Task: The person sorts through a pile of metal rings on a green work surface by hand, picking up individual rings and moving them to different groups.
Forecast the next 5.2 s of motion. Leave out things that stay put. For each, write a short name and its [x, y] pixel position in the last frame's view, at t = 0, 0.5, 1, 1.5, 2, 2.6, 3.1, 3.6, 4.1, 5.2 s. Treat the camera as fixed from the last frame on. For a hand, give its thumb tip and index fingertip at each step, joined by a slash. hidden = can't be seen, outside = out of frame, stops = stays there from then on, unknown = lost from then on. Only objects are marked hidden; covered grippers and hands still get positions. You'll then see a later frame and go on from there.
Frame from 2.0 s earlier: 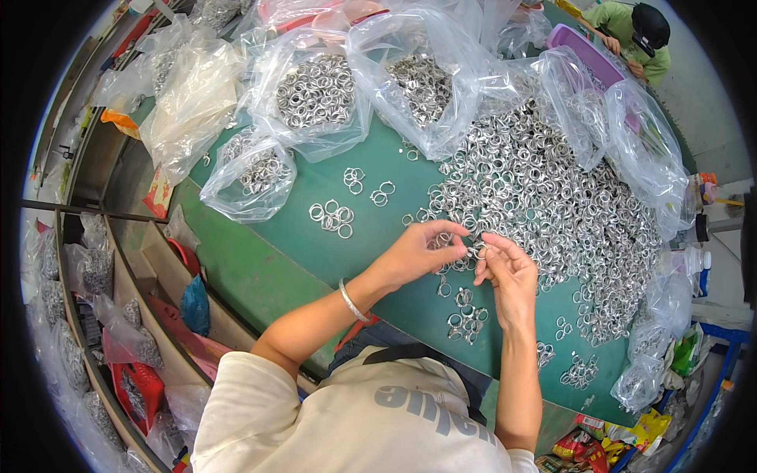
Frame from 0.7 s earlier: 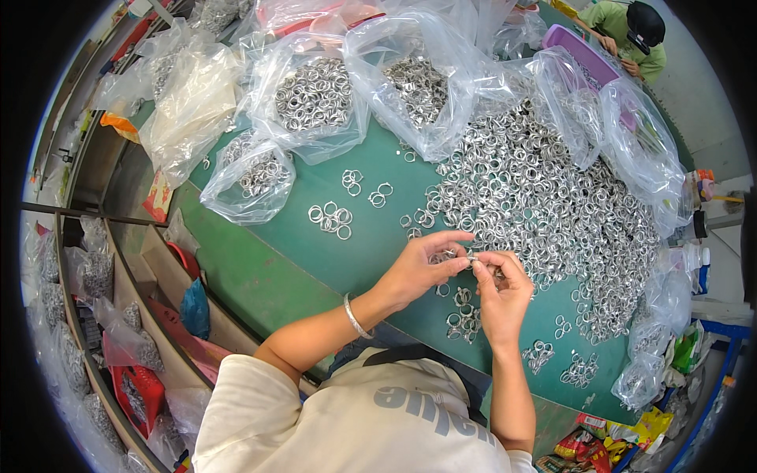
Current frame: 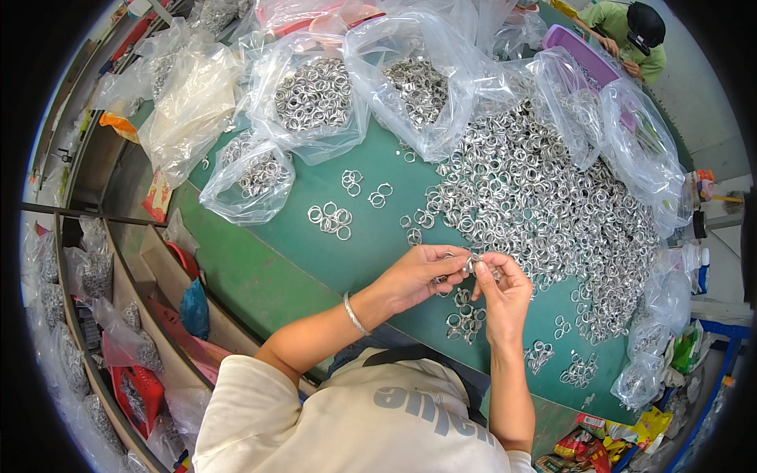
handful of silver metal rings: [494, 273] [501, 280] [495, 287] [501, 272] [513, 281] hidden hidden hidden hidden hidden
handful of silver metal rings: [441, 274] [440, 254] [445, 263] hidden hidden hidden hidden hidden hidden hidden
left hand: [463, 256]/[470, 261] [459, 253]/[464, 258] [462, 262]/[472, 261] [442, 233]/[447, 228] [461, 267]/[460, 255] [431, 240]/[438, 234] [457, 270]/[458, 258] [468, 279]/[476, 261] [490, 274]/[500, 253] [486, 271]/[488, 260]
right hand: [476, 263]/[477, 256] [480, 265]/[483, 259] [476, 270]/[480, 266] [503, 269]/[498, 258] [498, 273]/[500, 265] [505, 279]/[515, 264] [510, 285]/[516, 281] [498, 291]/[507, 284] [511, 290]/[520, 274] [508, 278]/[514, 269]

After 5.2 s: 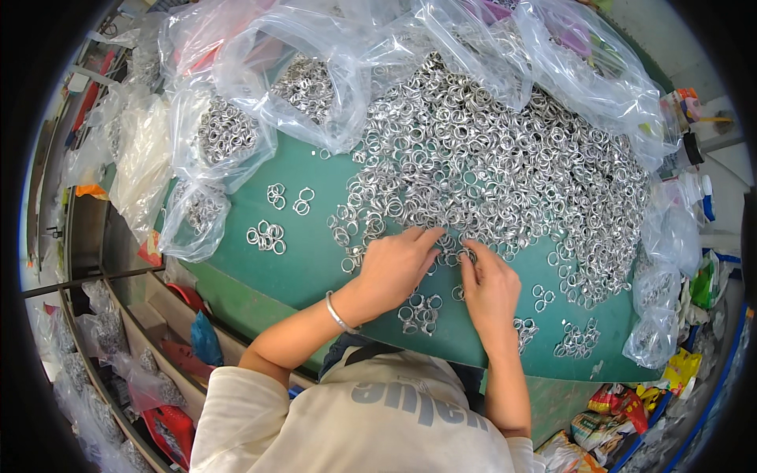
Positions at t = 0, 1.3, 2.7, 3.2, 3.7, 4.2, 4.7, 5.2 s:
handful of silver metal rings: hidden hidden [487, 259] hidden hidden hidden [461, 243] [458, 257]
handful of silver metal rings: hidden hidden [388, 217] [370, 209] [367, 214] [364, 219] [353, 227] [340, 236]
left hand: [435, 252]/[436, 240] [396, 235]/[396, 228] [407, 220]/[404, 202] [392, 207]/[391, 199] [395, 239]/[395, 228] [383, 216]/[379, 209] [401, 244]/[403, 234] [359, 209]/[368, 204]
right hand: [464, 255]/[469, 243] [448, 241]/[454, 240] [466, 251]/[469, 245] [446, 235]/[451, 233] [430, 243]/[431, 231] [435, 243]/[436, 239] [476, 231]/[461, 221] [432, 252]/[426, 247]

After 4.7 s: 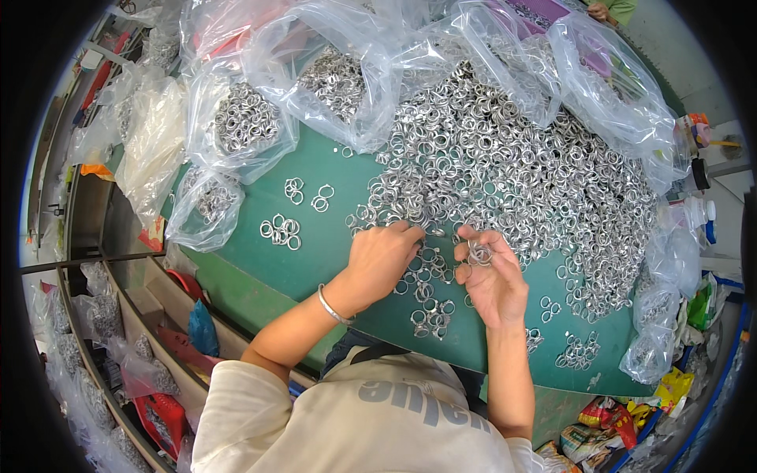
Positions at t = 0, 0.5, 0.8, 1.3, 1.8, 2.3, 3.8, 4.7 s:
handful of silver metal rings: [479, 252] [473, 265] [462, 268] [461, 260] [474, 263] [491, 276] [514, 303] [502, 301]
handful of silver metal rings: [373, 228] [362, 237] [356, 229] [378, 239] [399, 248] [392, 248] [427, 256] [409, 256]
left hand: [416, 248]/[418, 238] [383, 211]/[392, 207] [382, 232]/[382, 240] [402, 258]/[404, 247] [418, 253]/[415, 249] [415, 255]/[416, 249] [450, 260]/[447, 258] [435, 258]/[434, 265]
right hand: [495, 241]/[481, 230] [448, 258]/[442, 253] [440, 261]/[443, 250] [440, 252]/[443, 246] [444, 264]/[444, 260] [477, 258]/[471, 250] [506, 273]/[498, 284] [512, 294]/[501, 284]

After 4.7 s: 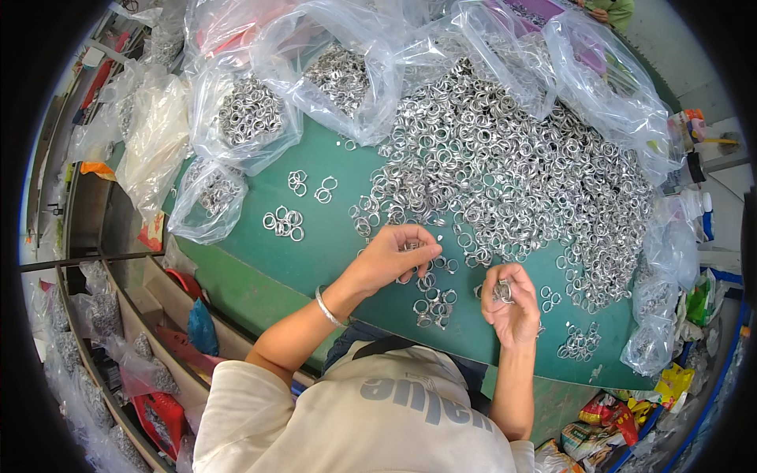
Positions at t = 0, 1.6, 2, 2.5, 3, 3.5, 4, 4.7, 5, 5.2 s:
handful of silver metal rings: [412, 246] hidden [564, 309] [575, 334] [584, 341] [569, 335] [568, 336] [581, 340] stops
left hand: [437, 248]/[435, 254] [472, 270]/[495, 274] [574, 291]/[575, 295] [578, 331]/[589, 321] [573, 343]/[598, 321] [563, 309]/[587, 308] [542, 282]/[561, 274] [494, 271]/[512, 239] [444, 323]/[447, 274] [447, 328]/[445, 269]
right hand: [513, 283]/[503, 273] [465, 314]/[474, 296] [597, 347]/[595, 336] [582, 338]/[585, 324] [585, 341]/[591, 327] [557, 337]/[580, 319] [569, 329]/[582, 318] [533, 297]/[545, 286] [529, 282]/[540, 272] [533, 285]/[544, 275]

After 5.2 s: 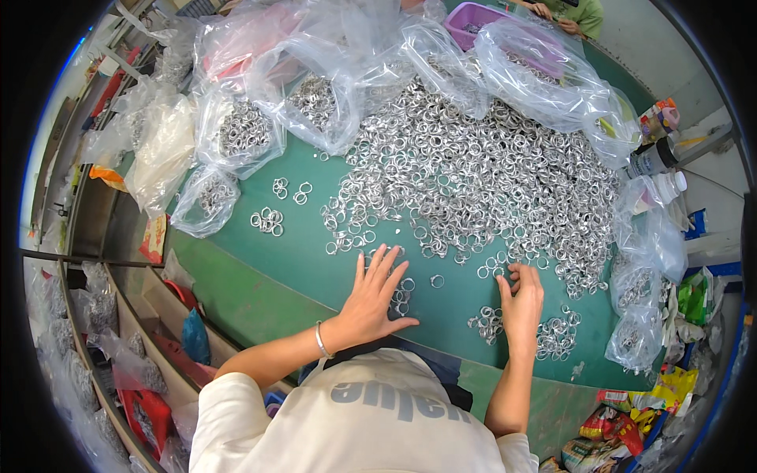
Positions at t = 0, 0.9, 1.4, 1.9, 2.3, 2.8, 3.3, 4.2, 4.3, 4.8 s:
silver metal ring: [436, 281] [436, 281] [436, 281] [394, 254] hidden hidden hidden hidden hidden hidden
silver metal ring: hidden hidden [436, 273] [444, 286] [452, 282] hidden hidden hidden hidden hidden
left hand: [413, 321]/[406, 262] [379, 271]/[384, 255] [383, 292]/[392, 279] [389, 282]/[400, 263] [377, 255]/[382, 238] [367, 243]/[366, 213] [346, 247]/[337, 216] [387, 219]/[393, 189] [363, 218]/[361, 187] [335, 261]/[337, 243]
right hand: [498, 280]/[509, 270] [427, 288]/[431, 270] [436, 274]/[439, 269] [474, 304]/[478, 290] [460, 279]/[461, 275] [439, 261]/[449, 235] [442, 247]/[440, 220] [441, 239]/[444, 216] [419, 240]/[419, 212] [417, 226]/[420, 209]

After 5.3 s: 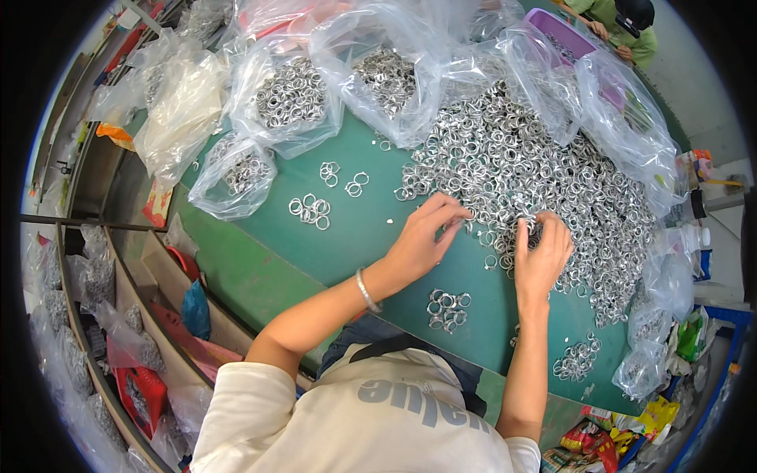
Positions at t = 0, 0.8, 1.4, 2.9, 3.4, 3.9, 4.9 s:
silver metal ring: hidden hidden [424, 223] [433, 243] stops
small bunch of silver rings: hidden hidden hidden [502, 252] [492, 252] [527, 257] [506, 248]
left hand: [452, 227]/[465, 213] [420, 219]/[420, 208] [419, 234]/[425, 216] [427, 253]/[439, 238] stops
right hand: [522, 224]/[538, 217] [481, 228]/[486, 225] [446, 226]/[451, 220] [485, 245]/[490, 239] [483, 250]/[492, 240] [536, 238]/[535, 235] [506, 249]/[513, 243]

